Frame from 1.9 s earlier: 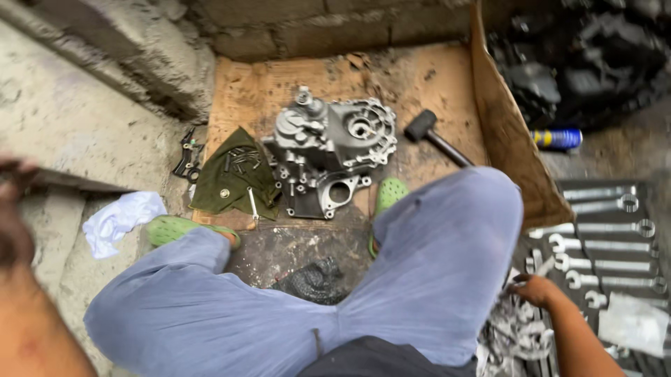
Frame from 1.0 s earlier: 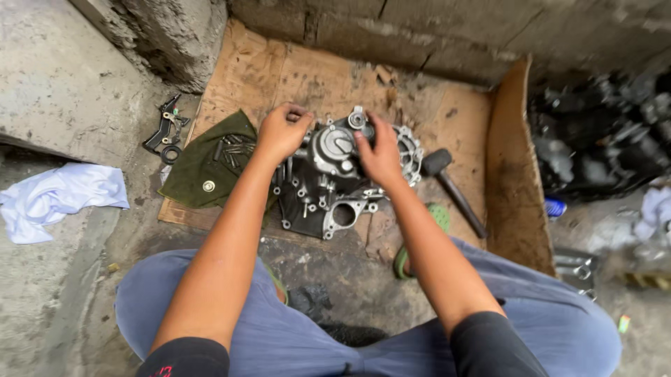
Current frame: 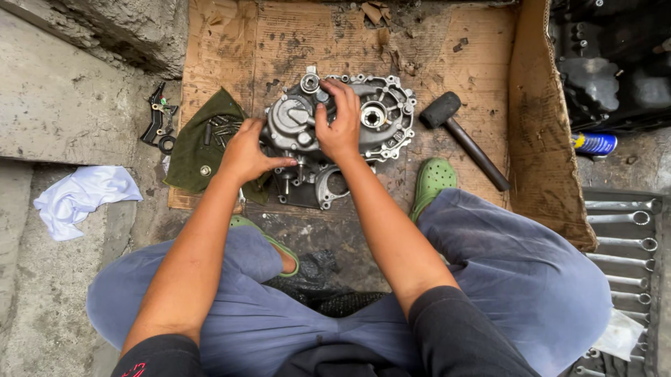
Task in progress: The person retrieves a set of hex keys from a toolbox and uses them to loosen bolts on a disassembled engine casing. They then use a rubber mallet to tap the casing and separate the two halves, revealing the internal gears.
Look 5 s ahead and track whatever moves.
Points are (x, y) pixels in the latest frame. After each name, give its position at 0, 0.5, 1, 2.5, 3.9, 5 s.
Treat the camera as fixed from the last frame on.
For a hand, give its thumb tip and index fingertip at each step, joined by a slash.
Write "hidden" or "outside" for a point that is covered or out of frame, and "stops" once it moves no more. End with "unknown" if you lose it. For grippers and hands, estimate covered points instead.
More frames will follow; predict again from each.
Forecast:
right hand: (321, 106)/(323, 84) (322, 106)/(325, 85) (329, 115)/(330, 84) (331, 113)/(330, 83) (333, 117)/(331, 87) (332, 119)/(331, 90)

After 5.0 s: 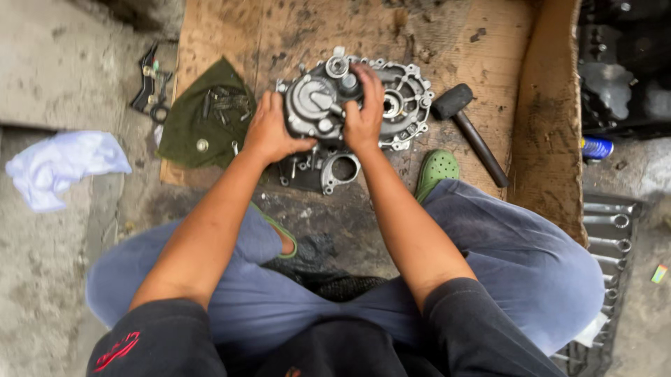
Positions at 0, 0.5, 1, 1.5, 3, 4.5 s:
left hand: (313, 145)/(280, 102) (312, 146)/(283, 104) (311, 139)/(279, 101) (309, 138)/(265, 100) (73, 359)/(48, 358) (179, 281)/(175, 275)
right hand: (351, 101)/(353, 69) (352, 101)/(354, 66) (350, 95)/(352, 63) (349, 88)/(348, 59) (351, 62)/(347, 48) (348, 33)/(344, 24)

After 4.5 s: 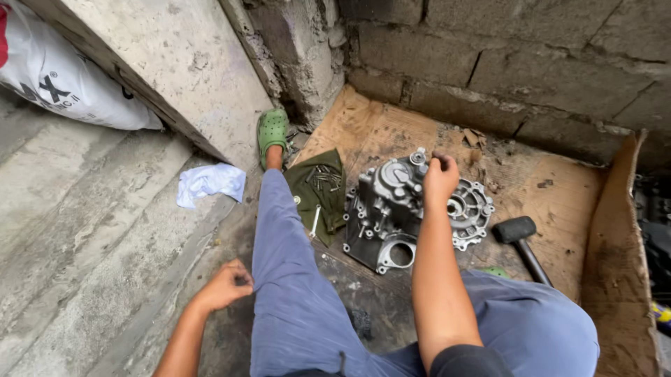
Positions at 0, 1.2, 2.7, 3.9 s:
silver upper gearbox casing half: (412, 194) (421, 193) (420, 197) (430, 199)
left hand: (251, 288)/(250, 283) (390, 179)/(386, 176) (394, 188)/(385, 181) (392, 182)/(360, 173)
right hand: (437, 152)/(436, 147) (416, 191)/(447, 175) (415, 201)/(436, 182) (488, 197)/(499, 196)

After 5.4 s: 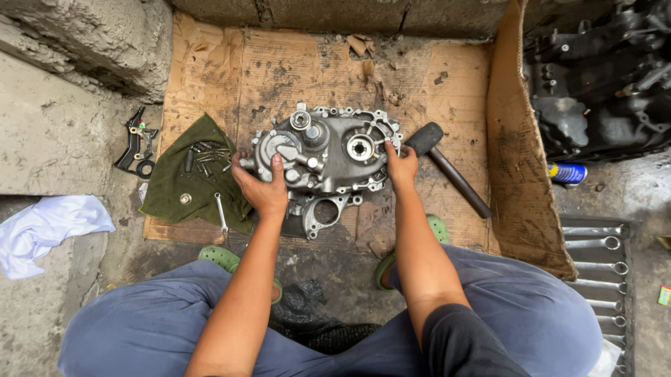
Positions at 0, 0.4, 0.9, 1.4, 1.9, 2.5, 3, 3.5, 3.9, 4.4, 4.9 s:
silver upper gearbox casing half: (318, 151) (321, 151) (319, 155) (320, 153) (319, 156) (318, 158) (317, 155) (317, 151) (319, 163) (323, 165) (355, 166)
left hand: (279, 156)/(239, 153) (278, 158)/(239, 153) (278, 162)/(240, 156) (278, 162)/(239, 156) (281, 165)/(241, 161) (282, 165)/(240, 161) (282, 161)/(241, 157) (236, 141)/(249, 152) (249, 157)/(253, 168) (245, 164)/(246, 174) (246, 177)/(251, 184)
right hand: (385, 136)/(402, 141) (396, 127)/(406, 132) (390, 110)/(397, 117) (392, 112)/(394, 115) (393, 116)/(395, 120) (393, 117)/(395, 122) (392, 113)/(396, 116) (389, 117)/(402, 113) (385, 113)/(401, 121) (400, 122)/(403, 129) (470, 109)/(474, 109)

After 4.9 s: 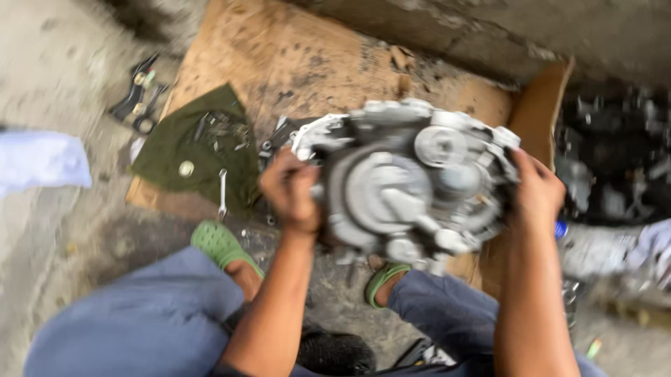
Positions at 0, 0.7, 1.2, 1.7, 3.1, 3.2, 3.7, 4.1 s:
silver upper gearbox casing half: (407, 183) (508, 265) (464, 280) (436, 294) (410, 297) (408, 299) (394, 289) (393, 287)
left hand: (309, 171)/(308, 178) (415, 196)/(416, 204) (374, 206)/(385, 210) (353, 227)/(374, 233) (331, 240)/(356, 246) (333, 242)/(361, 244) (334, 252)/(355, 254) (339, 254)/(351, 260)
right hand: (521, 155)/(519, 155) (614, 245)/(616, 250) (558, 294)/(557, 298) (534, 301)/(534, 310) (480, 259)/(465, 260) (477, 256)/(465, 260) (465, 246)/(457, 253) (485, 238)/(468, 245)

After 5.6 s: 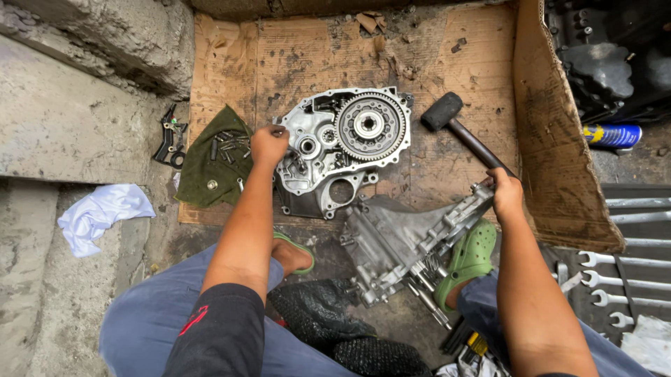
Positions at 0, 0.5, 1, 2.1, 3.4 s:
left hand: (290, 125)/(284, 123) (287, 109)/(284, 126) (290, 111)/(285, 126) (326, 215)/(333, 231) (394, 245)/(422, 257)
right hand: (490, 161)/(480, 178) (492, 167)/(479, 183) (492, 168)/(481, 182) (473, 166)/(469, 177) (474, 190)/(497, 196)

